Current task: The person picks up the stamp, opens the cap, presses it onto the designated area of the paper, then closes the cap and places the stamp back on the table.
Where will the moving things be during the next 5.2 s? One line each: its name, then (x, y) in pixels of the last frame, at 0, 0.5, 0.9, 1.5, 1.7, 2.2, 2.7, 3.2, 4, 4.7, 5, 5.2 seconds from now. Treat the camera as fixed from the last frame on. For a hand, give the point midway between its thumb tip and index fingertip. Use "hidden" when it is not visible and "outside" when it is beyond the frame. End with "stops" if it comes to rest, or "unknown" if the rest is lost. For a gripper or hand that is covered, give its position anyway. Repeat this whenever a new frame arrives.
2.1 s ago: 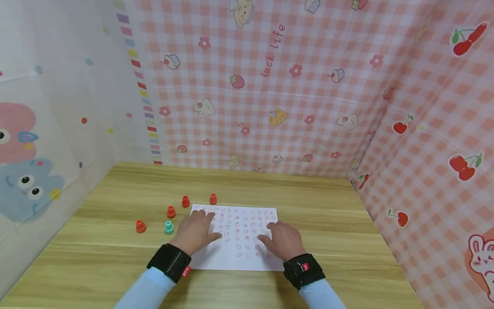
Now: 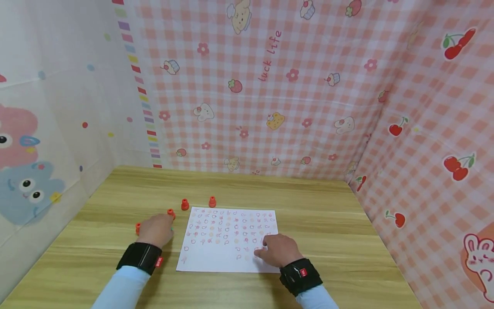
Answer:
teal stamp: hidden hidden hidden (189, 224) (196, 223) (213, 227) (231, 232) (241, 236) (244, 234) (236, 228) (232, 229) (230, 230)
left hand: (173, 225) (173, 225) (176, 224) (193, 223) (200, 223) (217, 225) (233, 231) (244, 235) (246, 232) (238, 226) (235, 228) (233, 230)
right hand: (258, 246) (258, 246) (257, 246) (255, 245) (255, 245) (252, 242) (247, 235) (244, 232) (246, 226) (251, 223) stops

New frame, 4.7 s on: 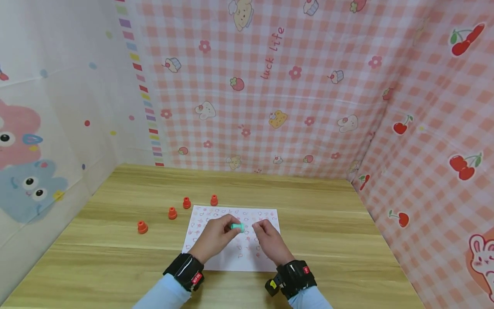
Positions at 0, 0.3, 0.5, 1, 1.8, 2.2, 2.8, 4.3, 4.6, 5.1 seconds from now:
teal stamp: (238, 227) (234, 228) (232, 229) (229, 239) (231, 246) stops
left hand: (240, 225) (237, 226) (235, 228) (231, 238) (231, 243) stops

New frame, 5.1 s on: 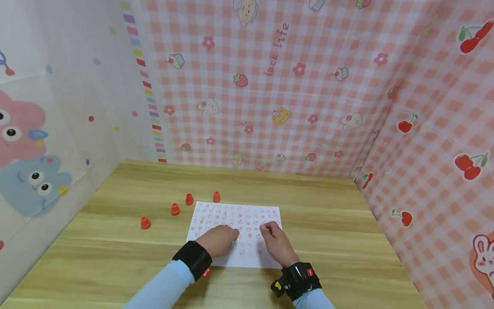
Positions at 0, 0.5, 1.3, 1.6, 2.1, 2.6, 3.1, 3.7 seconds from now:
teal stamp: (234, 242) (233, 221) (246, 227) (246, 228) (248, 226) (247, 225) (245, 226) (224, 204)
left hand: (233, 239) (237, 221) (246, 224) (247, 225) (250, 225) (249, 224) (249, 225) (227, 204)
right hand: (259, 224) (259, 221) (251, 221) (250, 222) (250, 222) (249, 221) (248, 222) (250, 217)

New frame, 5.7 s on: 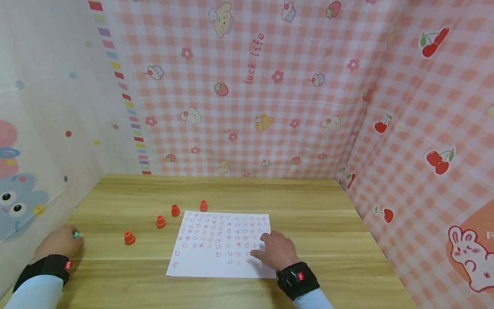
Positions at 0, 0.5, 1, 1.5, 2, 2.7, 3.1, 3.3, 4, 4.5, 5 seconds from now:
red stamp: (129, 238) (129, 238) (129, 238) (129, 238) (128, 233) (136, 227) (145, 226) (149, 225) (189, 226) (207, 230) (219, 233)
red stamp cap: (130, 242) (130, 242) (130, 242) (130, 242) hidden hidden hidden hidden (193, 227) (212, 231) (225, 234)
left hand: (84, 232) (96, 218) (123, 218) (137, 227) (137, 232) (145, 227) (155, 225) (160, 224) (194, 223) (211, 227) (223, 231)
right hand: (256, 243) (256, 244) (255, 245) (254, 246) (254, 246) (253, 246) (253, 245) (253, 245) (249, 238) (245, 234) (236, 231)

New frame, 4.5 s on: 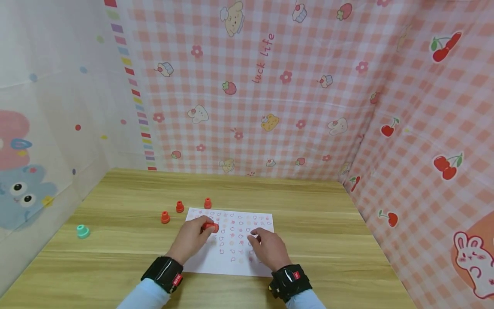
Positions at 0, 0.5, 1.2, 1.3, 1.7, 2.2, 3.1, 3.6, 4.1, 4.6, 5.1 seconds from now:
red stamp: (211, 227) (223, 231) (232, 237) (233, 237) (234, 236) (233, 234) (214, 232) (212, 242) (213, 245) stops
red stamp cap: (216, 228) (229, 232) (238, 237) (238, 237) (239, 236) (242, 234) (245, 233) stops
left hand: (215, 224) (227, 228) (237, 234) (237, 234) (237, 234) (236, 231) (219, 232) (216, 241) stops
right hand: (249, 232) (240, 229) (237, 230) (237, 229) (237, 229) (240, 228) (242, 225) stops

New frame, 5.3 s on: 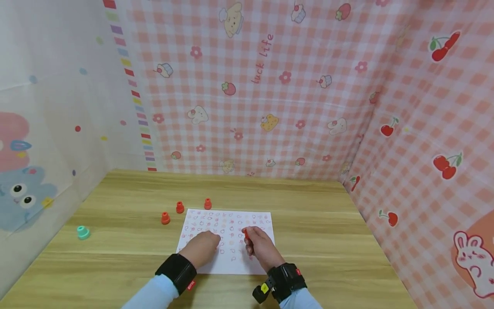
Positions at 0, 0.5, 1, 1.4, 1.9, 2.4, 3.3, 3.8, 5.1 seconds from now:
red stamp: (216, 247) (214, 247) (213, 247) (217, 247) (215, 248) (216, 248) (210, 236) (221, 223) (238, 230)
left hand: (217, 243) (217, 245) (217, 246) (217, 244) (217, 244) (218, 244) (214, 237) (225, 223) (241, 229)

